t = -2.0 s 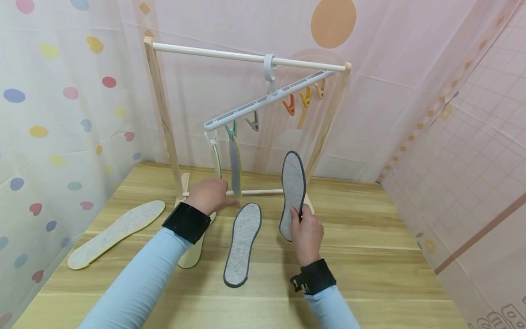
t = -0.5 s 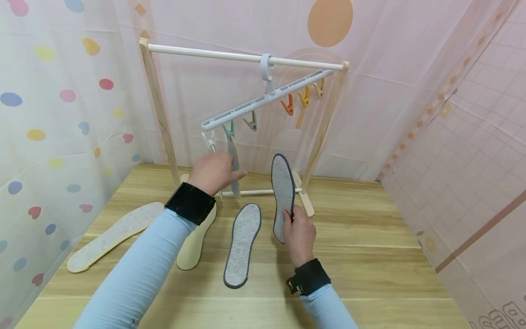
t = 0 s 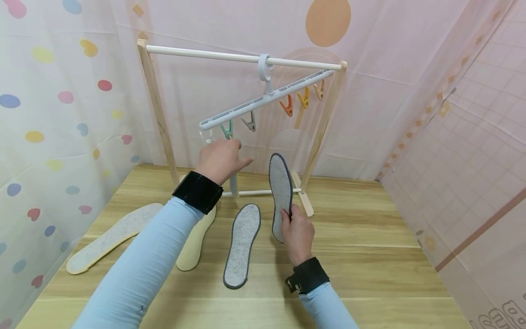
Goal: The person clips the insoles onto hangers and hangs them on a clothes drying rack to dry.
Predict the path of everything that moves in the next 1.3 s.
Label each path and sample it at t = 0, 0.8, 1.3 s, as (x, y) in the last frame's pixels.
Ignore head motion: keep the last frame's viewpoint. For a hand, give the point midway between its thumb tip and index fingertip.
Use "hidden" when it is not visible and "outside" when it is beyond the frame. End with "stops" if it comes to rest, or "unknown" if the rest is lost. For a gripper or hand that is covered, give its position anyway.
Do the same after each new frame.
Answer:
left hand: (234, 158) (242, 142) (242, 138)

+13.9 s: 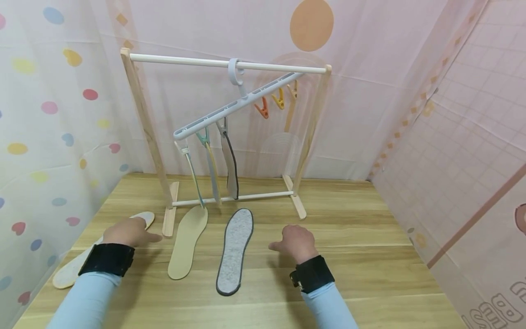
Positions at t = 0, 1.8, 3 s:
light insole with yellow edge: (97, 249) hidden (118, 237)

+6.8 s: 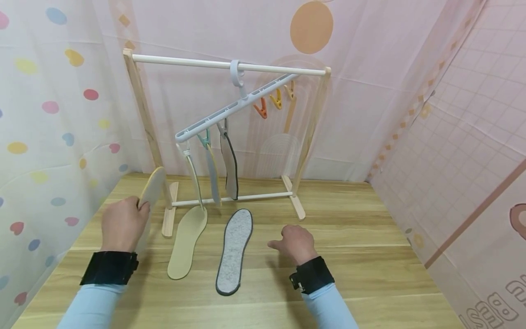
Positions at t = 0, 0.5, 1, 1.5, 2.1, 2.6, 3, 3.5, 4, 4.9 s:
light insole with yellow edge: (147, 208) (159, 206) (169, 203) (180, 200) (199, 199) (210, 196) (218, 193) (224, 188) (228, 186) (232, 185)
left hand: (133, 208) (142, 206) (152, 208) (166, 208) (186, 204) (197, 201) (203, 200) (210, 195) (215, 192) (220, 191)
right hand: (264, 242) (264, 240) (264, 239) (264, 236) (263, 234) (264, 230) (263, 222) (265, 203) (265, 185) (263, 157)

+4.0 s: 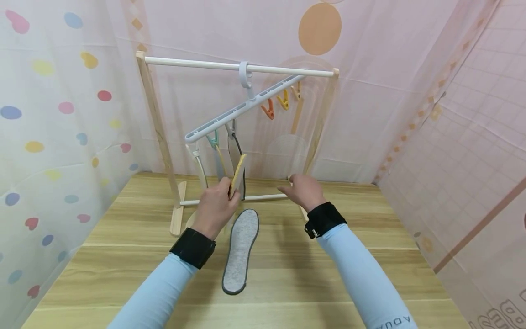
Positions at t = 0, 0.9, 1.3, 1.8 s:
right hand: (272, 185) (270, 158) (266, 147) unknown

